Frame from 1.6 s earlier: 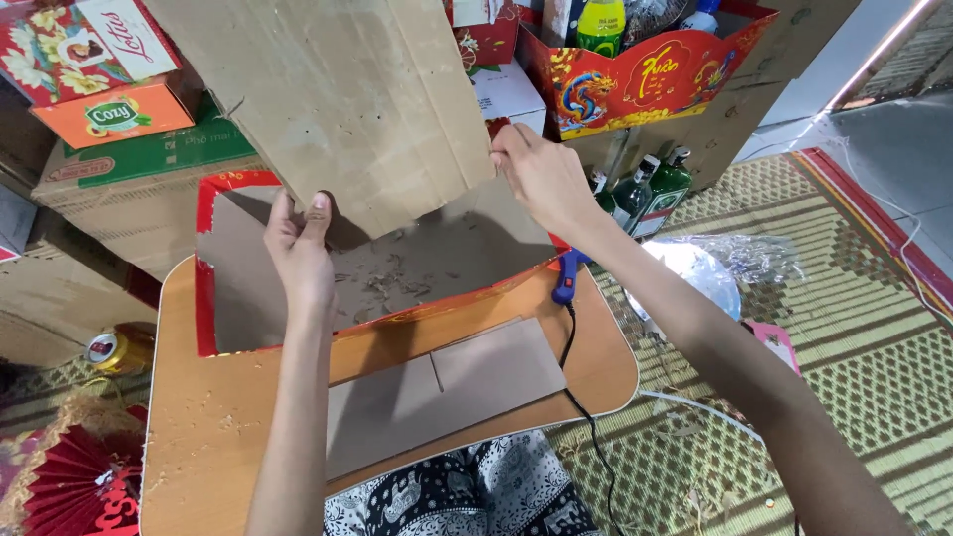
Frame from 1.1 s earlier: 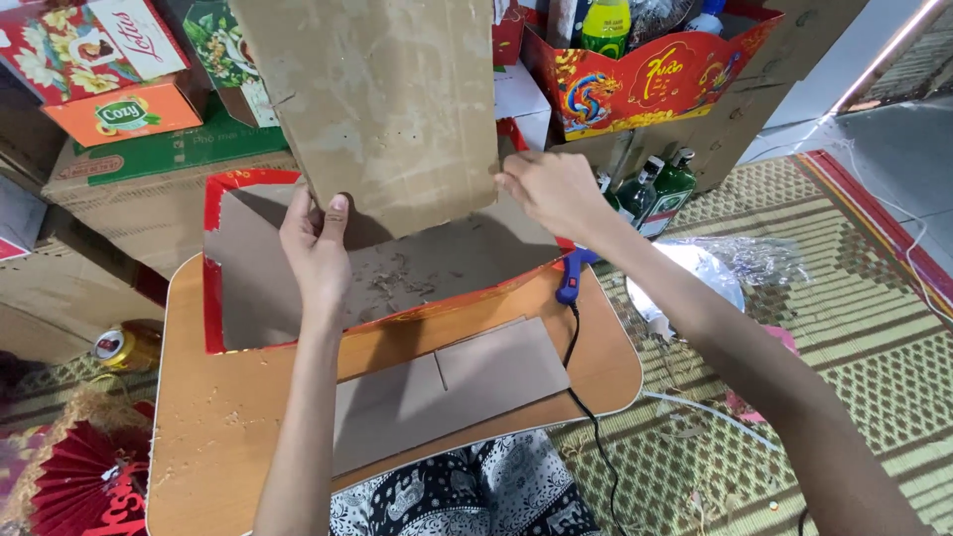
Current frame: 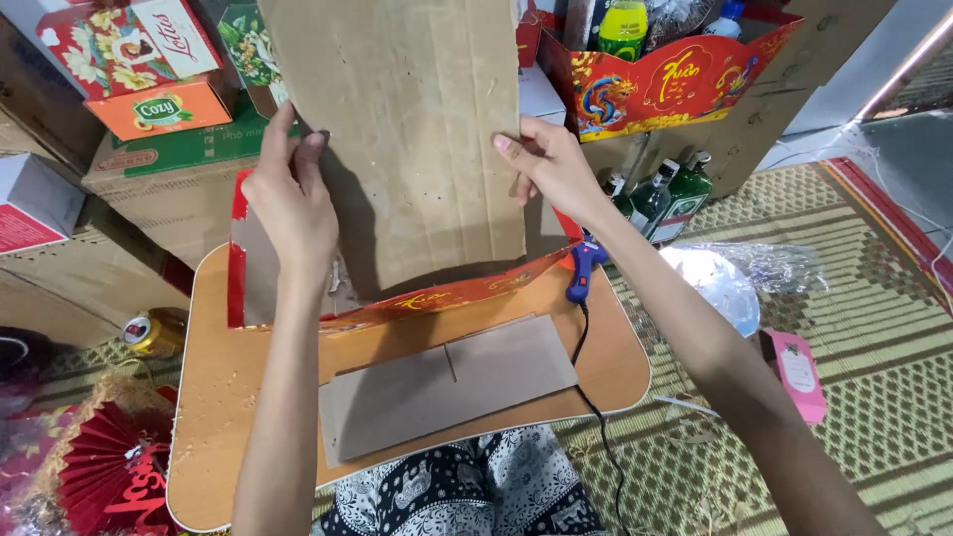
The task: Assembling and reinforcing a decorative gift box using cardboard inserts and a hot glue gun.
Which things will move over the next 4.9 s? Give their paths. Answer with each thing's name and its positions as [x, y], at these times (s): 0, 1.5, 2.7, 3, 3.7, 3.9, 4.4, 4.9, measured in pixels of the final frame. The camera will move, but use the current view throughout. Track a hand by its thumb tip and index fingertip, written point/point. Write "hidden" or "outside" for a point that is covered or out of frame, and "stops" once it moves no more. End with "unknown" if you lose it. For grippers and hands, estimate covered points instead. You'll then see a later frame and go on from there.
large brown cardboard sheet: [405, 112] [410, 117] [392, 159] [396, 144] [401, 156] [399, 161] [402, 164] [401, 169]
left hand: [303, 155]/[285, 102] [335, 137]/[337, 112] [463, 175]/[470, 159] [474, 151]/[481, 148] [488, 151]/[477, 136] [484, 152]/[473, 145] [454, 143]/[450, 155] [305, 250]/[318, 260]
right hand: [499, 144]/[493, 149] [471, 165]/[521, 124] [488, 131]/[482, 159] [491, 121]/[481, 153] [489, 130]/[472, 145] [488, 131]/[472, 151] [490, 137]/[480, 158] [467, 166]/[475, 169]

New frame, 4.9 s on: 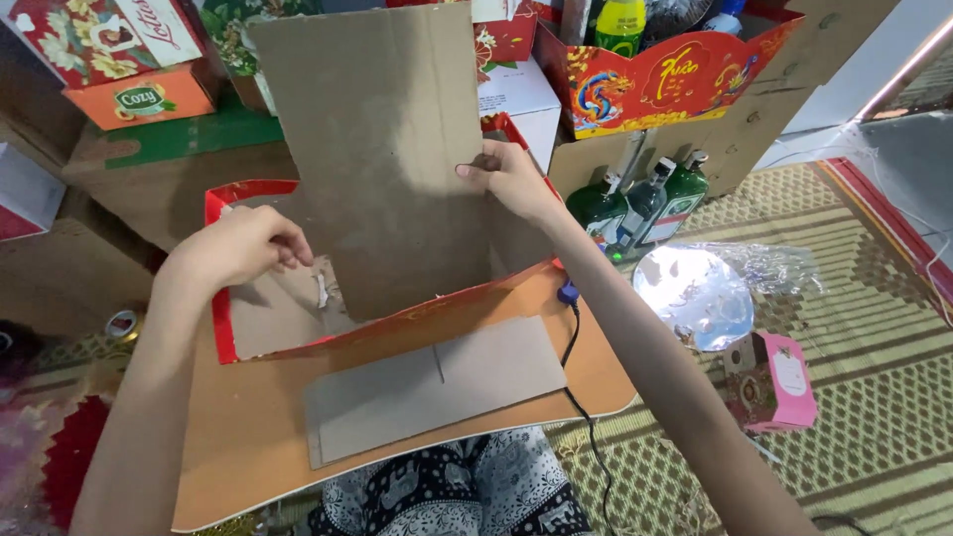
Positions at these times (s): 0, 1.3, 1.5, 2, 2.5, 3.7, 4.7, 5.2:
large brown cardboard sheet: [387, 171] [391, 173] [395, 162] [393, 164] [389, 160] [418, 164] [415, 168] [411, 169]
left hand: [286, 256]/[300, 266] [290, 228]/[292, 233] [284, 234]/[288, 241] [305, 213]/[310, 214] [300, 215]/[291, 222] [328, 223]/[325, 236] [325, 227]/[331, 217] [334, 226]/[328, 226]
right hand: [457, 169]/[465, 172] [459, 172]/[460, 167] [465, 166]/[465, 159] [466, 168]/[463, 160] [459, 168]/[453, 158] [486, 164]/[480, 152] [490, 164]/[484, 152] [522, 124]/[514, 129]

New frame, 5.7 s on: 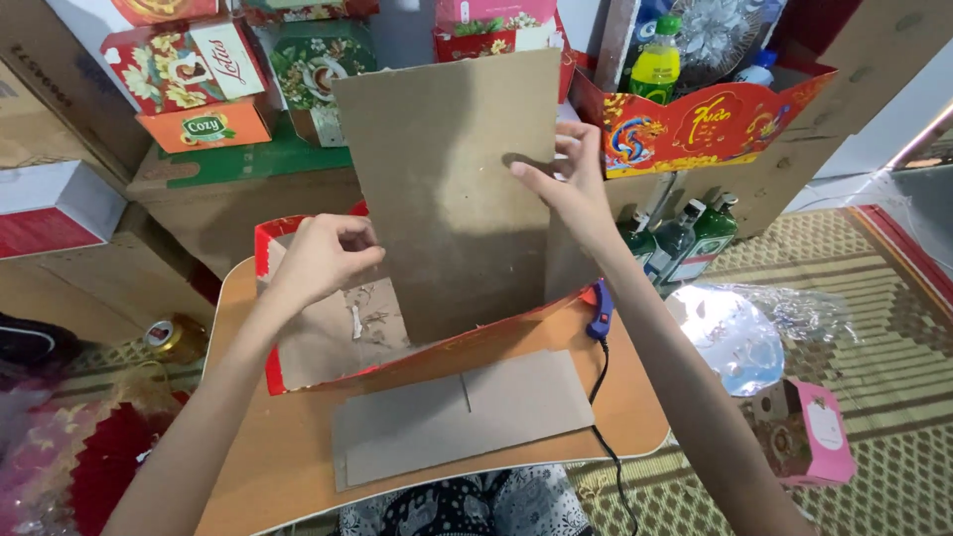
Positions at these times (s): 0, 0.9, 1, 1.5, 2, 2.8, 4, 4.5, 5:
large brown cardboard sheet: [459, 205] [431, 201] [432, 201] [435, 205] [438, 203] [368, 116] [375, 140] [373, 134] [364, 134]
left hand: [376, 259]/[374, 260] [397, 196]/[392, 183] [401, 199]/[394, 183] [406, 200]/[398, 188] [409, 211]/[401, 195] [330, 150]/[309, 132] [278, 154]/[302, 146] [292, 145]/[301, 129] [283, 144]/[291, 133]
right hand: [510, 165]/[555, 127] [424, 197]/[445, 193] [425, 199]/[443, 199] [446, 191]/[446, 188] [430, 212]/[453, 203] [430, 196]/[443, 173] [429, 194]/[445, 192] [433, 172]/[449, 175] [427, 178]/[442, 175]

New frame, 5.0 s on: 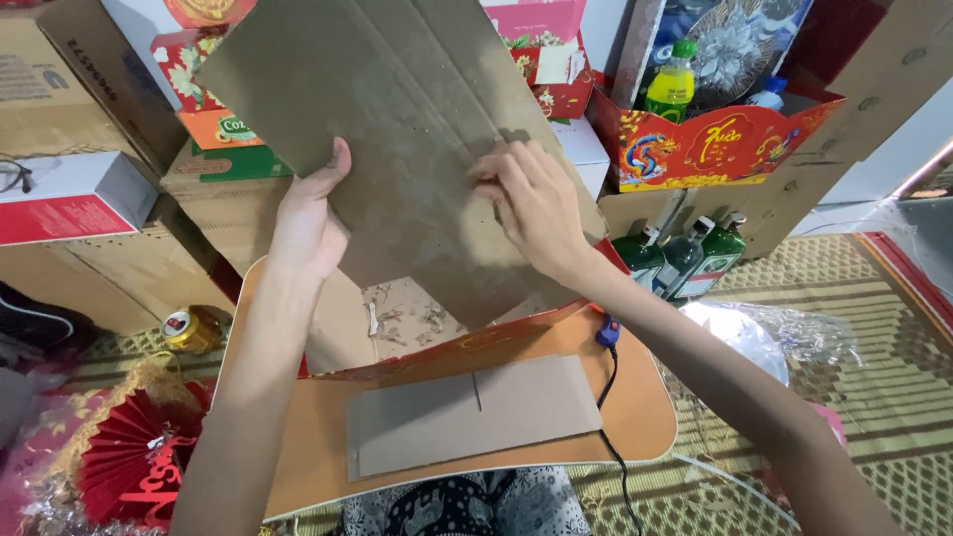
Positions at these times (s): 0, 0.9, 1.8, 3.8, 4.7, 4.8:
large brown cardboard sheet: [405, 141] [411, 144] [276, 98] [351, 463] stops
red decorative gift box: [441, 295] [441, 295] [441, 295] [374, 242] [336, 199] [332, 193]
left hand: [333, 146]/[339, 137] [349, 155]/[348, 136] [226, 167]/[216, 157] [229, 468]/[208, 448] [285, 283]/[268, 286] [285, 262]/[265, 259]
right hand: [470, 179]/[482, 177] [472, 202]/[463, 211] [528, 251]/[531, 241] [495, 351]/[484, 321] [572, 237]/[631, 189] [556, 236]/[607, 183]

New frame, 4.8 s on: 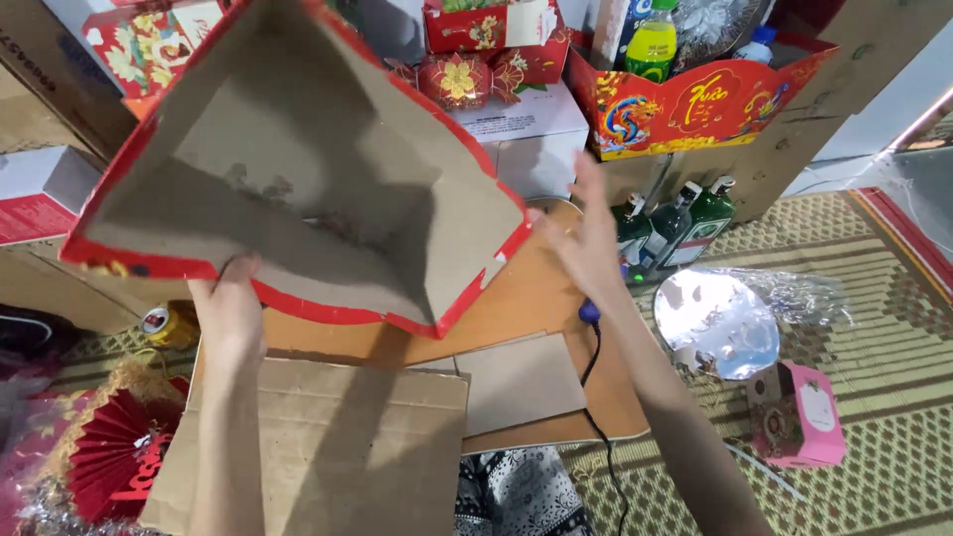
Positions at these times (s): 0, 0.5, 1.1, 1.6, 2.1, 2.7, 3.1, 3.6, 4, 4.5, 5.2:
red decorative gift box: [298, 176] [351, 173] [398, 163] [381, 163] [370, 169] [355, 173] [328, 177] [293, 190] [303, 184] [313, 184] [310, 188]
left hand: [250, 251]/[230, 249] [277, 200]/[209, 181] [339, 232]/[318, 171] [439, 174]/[424, 138] [412, 128]/[407, 125] [338, 269]/[303, 243] [338, 273]/[357, 301] [332, 273]/[334, 297] [334, 279]/[338, 301] [340, 274]/[342, 305] [335, 277]/[336, 316]
right hand: [528, 213]/[581, 153] [508, 200]/[517, 195] [514, 209]/[519, 207] [517, 223]/[525, 208] [512, 230]/[520, 215] [506, 223]/[513, 227] [517, 284]/[524, 255] [481, 296]/[474, 284] [457, 277]/[461, 256] [469, 284]/[474, 277] [478, 287]/[485, 276]

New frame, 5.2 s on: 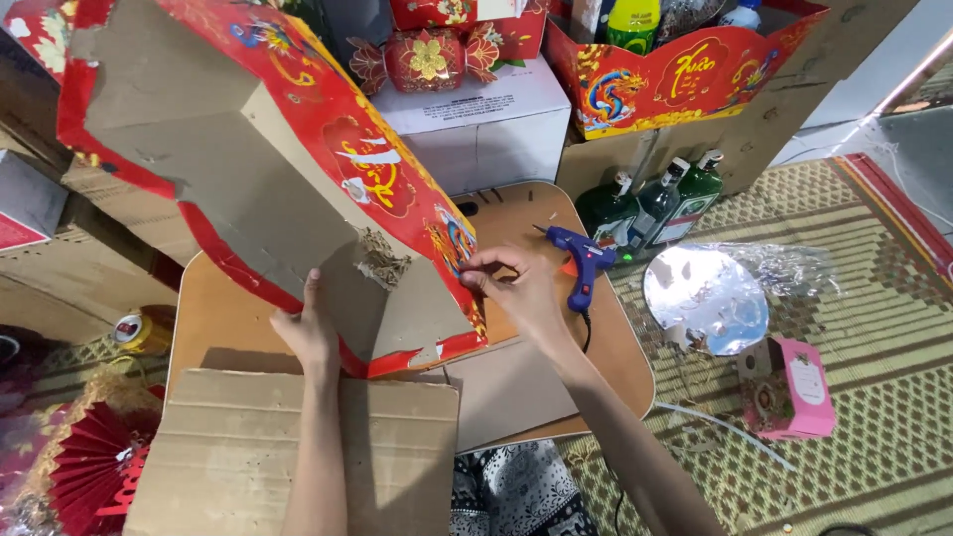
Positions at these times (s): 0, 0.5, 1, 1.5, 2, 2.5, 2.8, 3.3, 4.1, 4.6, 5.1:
red decorative gift box: [276, 179] [286, 178] [290, 185] [286, 178] [289, 179] [286, 177] [288, 176] [301, 168] [299, 174] stops
left hand: [311, 272]/[315, 313] [319, 276]/[325, 307] [325, 279]/[330, 314] [318, 279]/[326, 306] [318, 277]/[326, 311] [319, 277]/[323, 317] [320, 278]/[326, 314] [328, 275]/[335, 295] [329, 278]/[336, 309] [322, 278]/[324, 324] [337, 297]/[345, 310]
right hand: [462, 277]/[468, 265] [483, 272]/[485, 255] [477, 294]/[482, 295] [487, 281]/[481, 275] [473, 292]/[473, 291] [495, 284]/[487, 274] [495, 277]/[492, 280] [541, 287]/[535, 292] [514, 294]/[484, 281] [496, 324]/[500, 302] [511, 260]/[505, 242]

